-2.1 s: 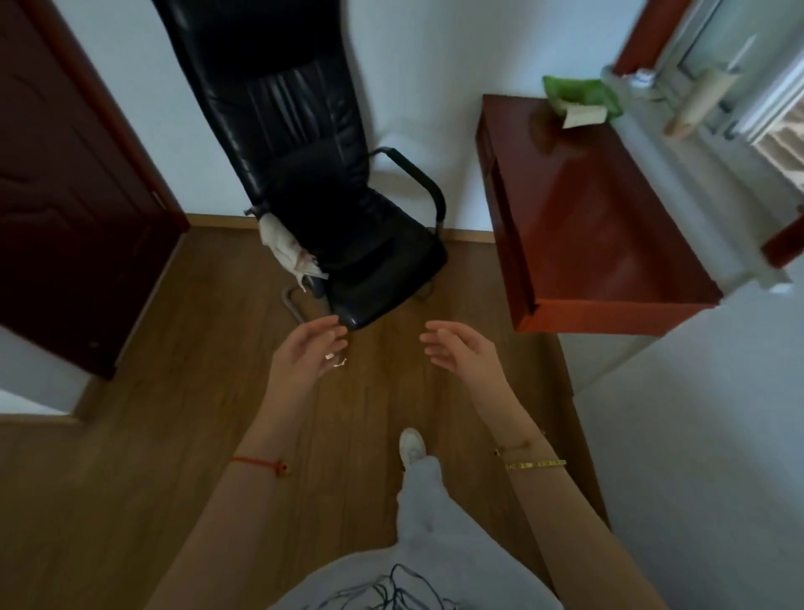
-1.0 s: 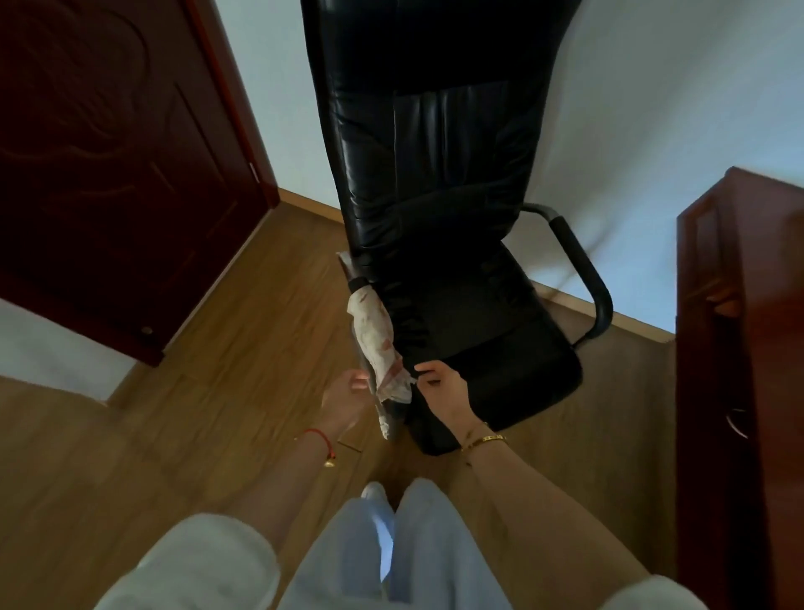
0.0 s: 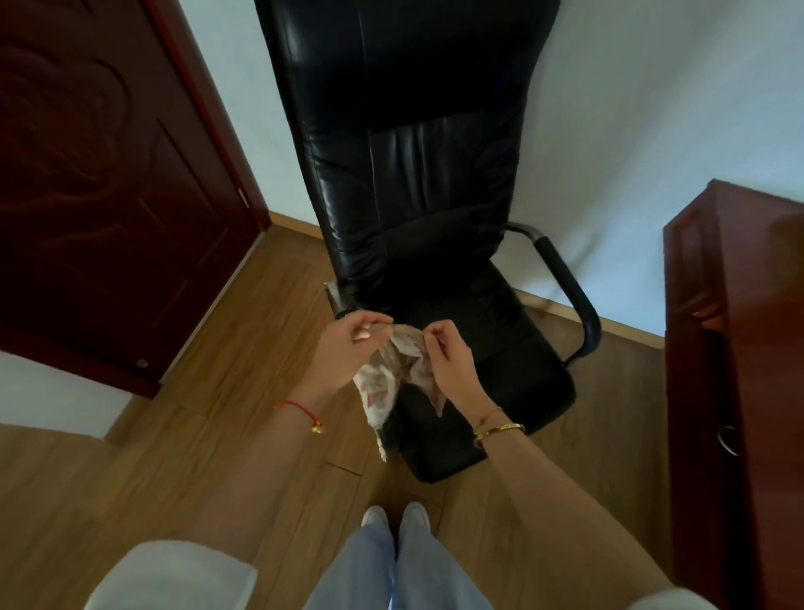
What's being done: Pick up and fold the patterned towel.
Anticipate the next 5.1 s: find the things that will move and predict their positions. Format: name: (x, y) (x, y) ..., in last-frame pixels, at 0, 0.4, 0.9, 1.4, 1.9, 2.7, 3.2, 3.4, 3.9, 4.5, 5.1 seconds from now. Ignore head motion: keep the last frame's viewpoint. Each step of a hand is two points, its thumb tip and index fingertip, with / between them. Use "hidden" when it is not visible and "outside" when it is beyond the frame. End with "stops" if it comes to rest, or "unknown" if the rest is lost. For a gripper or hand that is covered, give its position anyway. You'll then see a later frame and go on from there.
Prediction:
patterned towel: (392, 369) (408, 340) (525, 380) outside outside outside outside outside outside outside outside
left hand: (389, 332)/(391, 323) (429, 264)/(436, 261) (546, 240)/(553, 239) outside outside outside outside outside outside outside outside
right hand: (430, 337)/(426, 337) (455, 341)/(454, 331) (674, 401)/(683, 397) outside unknown

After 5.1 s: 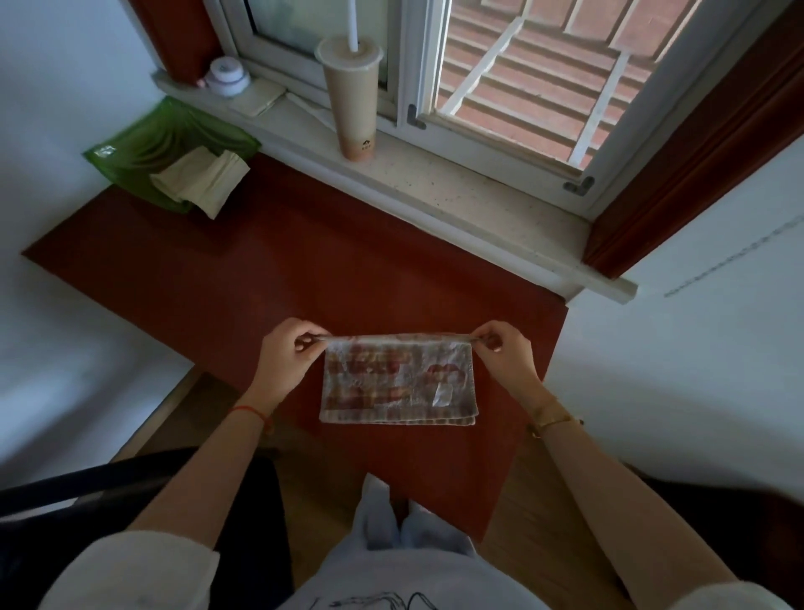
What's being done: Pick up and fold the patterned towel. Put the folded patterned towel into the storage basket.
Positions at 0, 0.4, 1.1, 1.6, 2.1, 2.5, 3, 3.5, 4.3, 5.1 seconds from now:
patterned towel: (398, 377) (400, 389) (396, 394) (392, 368) (406, 347) (422, 421) (422, 409) (421, 413) (506, 424) outside
left hand: (325, 344)/(327, 339) (321, 429)/(325, 414) (333, 412)/(326, 404) (335, 352)/(333, 343) (372, 337)/(380, 313) (390, 356)/(397, 336) (397, 424)/(407, 410) (386, 400)/(391, 380) (490, 424)/(490, 411) outside
right hand: (477, 344)/(472, 341) (474, 422)/(467, 419) (347, 359)/(344, 356) (370, 310)/(372, 313) (454, 318)/(455, 311) (467, 355)/(468, 346) (462, 409)/(456, 403) (463, 383)/(462, 370) (550, 444)/(551, 427) outside

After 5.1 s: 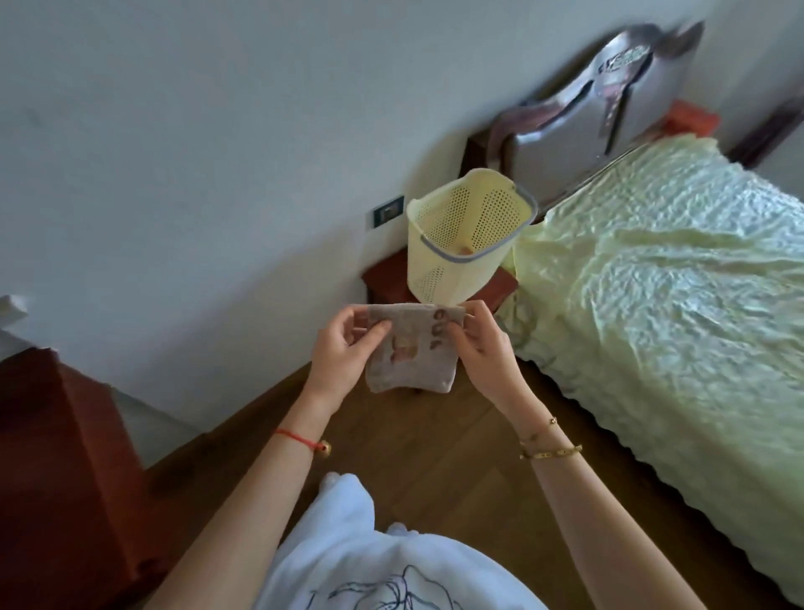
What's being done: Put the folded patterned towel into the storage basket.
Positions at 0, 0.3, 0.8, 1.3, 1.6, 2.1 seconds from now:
patterned towel: (413, 347) (471, 294) (494, 194) (475, 221) (463, 243) (461, 262)
left hand: (386, 323)/(381, 315) (450, 268)/(446, 261) (476, 177)/(468, 181) (458, 213)/(456, 210) (445, 237)/(448, 235) (444, 258)/(444, 254)
right hand: (452, 324)/(453, 322) (502, 273)/(506, 271) (510, 170)/(520, 170) (484, 213)/(483, 206) (468, 237)/(468, 235) (460, 253)/(464, 253)

